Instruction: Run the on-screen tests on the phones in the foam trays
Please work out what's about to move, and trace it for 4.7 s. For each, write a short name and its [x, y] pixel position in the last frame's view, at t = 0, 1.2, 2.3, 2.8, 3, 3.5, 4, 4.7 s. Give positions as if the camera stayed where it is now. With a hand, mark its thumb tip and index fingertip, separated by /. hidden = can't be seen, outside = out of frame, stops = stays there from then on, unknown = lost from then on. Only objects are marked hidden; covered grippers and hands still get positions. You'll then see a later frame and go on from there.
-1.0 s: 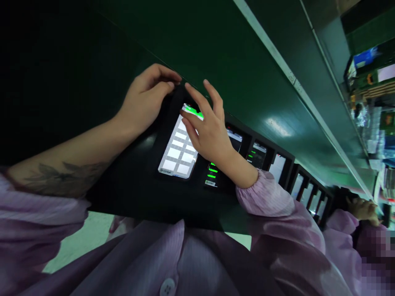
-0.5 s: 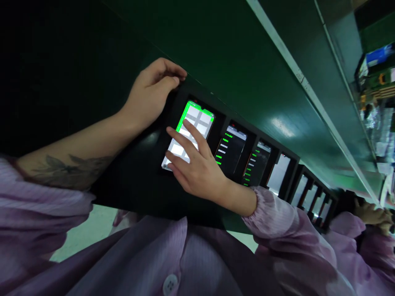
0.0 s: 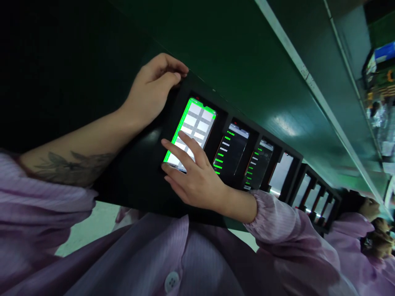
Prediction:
right hand: [166, 175]/[162, 165] [186, 178]/[178, 170] [203, 127]/[197, 119] [195, 125]/[186, 117] [213, 133]/[204, 127] [215, 128]/[206, 123] [217, 132]/[207, 124] [196, 186]/[187, 175]

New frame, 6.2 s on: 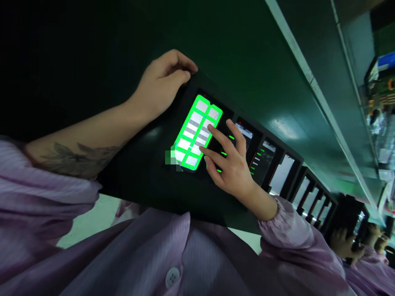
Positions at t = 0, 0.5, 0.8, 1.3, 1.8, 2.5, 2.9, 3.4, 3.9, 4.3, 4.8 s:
left hand: [184, 76]/[197, 71] [185, 76]/[197, 71] [185, 76]/[198, 70] [184, 77]/[197, 70] [184, 76]/[196, 70] [185, 117]/[202, 72] [187, 135]/[202, 71] [188, 122]/[197, 59] [180, 72]/[185, 47] [170, 77]/[186, 66] [173, 78]/[177, 76]
right hand: [205, 157]/[196, 151] [199, 140]/[189, 134] [192, 132]/[183, 125] [220, 144]/[212, 137] [215, 150]/[207, 143] [238, 169]/[241, 178] [237, 176]/[230, 179] [195, 166]/[200, 148] [194, 168]/[198, 150] [191, 172]/[192, 157] [185, 172]/[193, 149]

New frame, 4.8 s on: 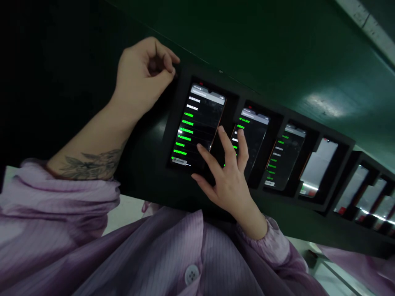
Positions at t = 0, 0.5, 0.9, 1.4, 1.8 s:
right hand: [192, 170]/[197, 146] [196, 171]/[195, 155] [199, 168]/[202, 145] [204, 163]/[206, 142] [205, 161]/[205, 139]

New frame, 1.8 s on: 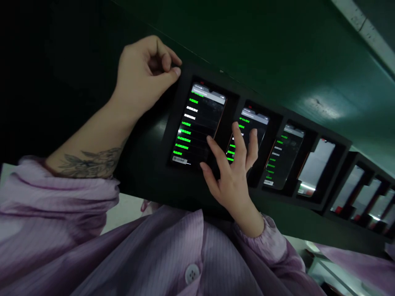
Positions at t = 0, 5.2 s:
left hand: [174, 75]/[165, 69] [232, 251]/[219, 233]
right hand: [205, 159]/[205, 138] [307, 189]/[315, 159]

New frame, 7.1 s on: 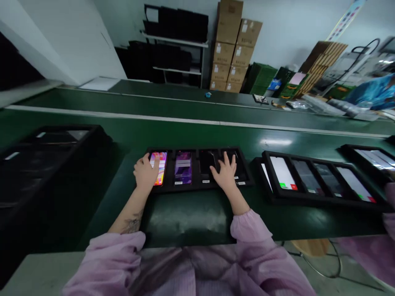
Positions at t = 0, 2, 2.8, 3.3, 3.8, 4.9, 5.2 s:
right hand: [212, 165]/[217, 161] [233, 165]/[229, 164] [201, 187]/[194, 184] [200, 185]/[194, 186] [198, 189]/[193, 190] [198, 186]/[194, 179] [194, 189]/[191, 178]

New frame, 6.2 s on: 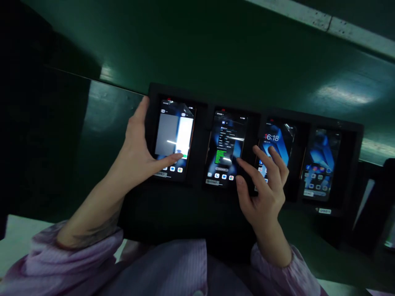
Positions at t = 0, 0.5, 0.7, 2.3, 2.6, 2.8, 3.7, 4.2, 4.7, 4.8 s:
left hand: [181, 161]/[142, 92] [176, 156]/[137, 91] [167, 144]/[136, 93] unknown
right hand: [238, 173]/[236, 160] [238, 174]/[235, 161] [238, 174]/[234, 161] [233, 181]/[230, 184] [241, 183]/[248, 205] [239, 185]/[245, 207] [246, 180]/[250, 206] stops

